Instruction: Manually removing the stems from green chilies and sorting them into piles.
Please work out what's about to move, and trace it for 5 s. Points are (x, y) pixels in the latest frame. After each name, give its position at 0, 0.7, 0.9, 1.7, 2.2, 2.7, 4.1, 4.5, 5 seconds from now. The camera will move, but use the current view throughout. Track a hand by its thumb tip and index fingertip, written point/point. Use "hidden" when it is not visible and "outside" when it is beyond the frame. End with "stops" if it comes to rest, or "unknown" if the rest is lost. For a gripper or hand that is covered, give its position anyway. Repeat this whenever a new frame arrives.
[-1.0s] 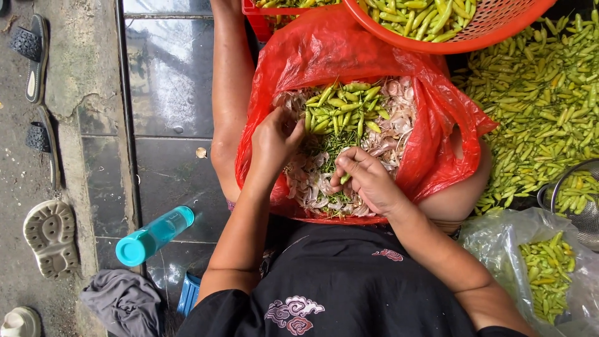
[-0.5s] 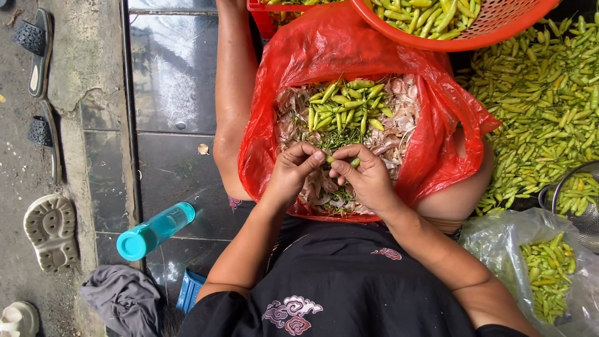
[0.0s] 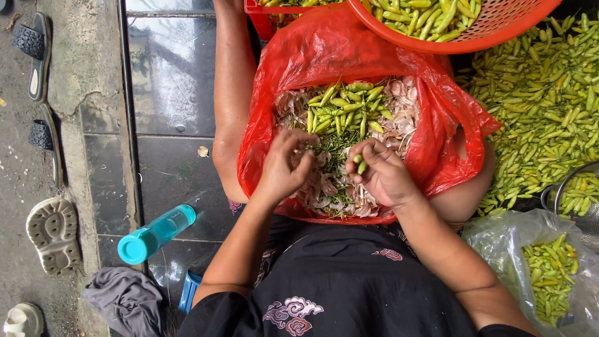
handful of green chilies: (360, 164) (354, 159) (352, 157) (374, 165) (376, 162) (359, 161) (377, 161) (374, 149) (363, 170)
small green chili: hidden (316, 136) (332, 153) hidden hidden hidden hidden hidden hidden
light green chili: hidden hidden hidden hidden hidden hidden (350, 120) (354, 151) (354, 160)
left hand: (313, 152)/(316, 143) (311, 132)/(306, 133) (323, 146)/(317, 149) (334, 146)/(337, 134) (336, 116)/(332, 117) (344, 155)/(343, 153) (337, 127)/(335, 124) (343, 160)/(340, 157) (344, 171)/(343, 169)
right hand: (364, 149)/(357, 151) (340, 161)/(339, 153) (333, 160)/(337, 145) (382, 148)/(372, 151) (378, 145)/(372, 145) (357, 151)/(355, 144) (375, 141)/(370, 137) (360, 148)/(359, 144) (361, 153)/(354, 156)

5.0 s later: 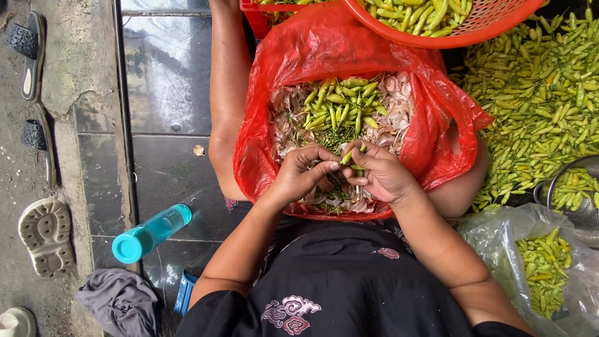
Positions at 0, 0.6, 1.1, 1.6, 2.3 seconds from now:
handful of green chilies: (358, 167) (370, 154) (357, 150) (353, 153) (361, 158)
slender green chili: hidden (338, 97) (342, 137) (339, 147) hidden
left hand: (338, 167)/(338, 165) (328, 96)/(322, 85) (332, 133)/(325, 133) (328, 140)/(328, 148) (313, 125)/(307, 115)
right hand: (355, 149)/(348, 152) (371, 138)/(364, 139) (348, 140)/(350, 132) (349, 141)/(349, 141) (365, 136)/(355, 143)

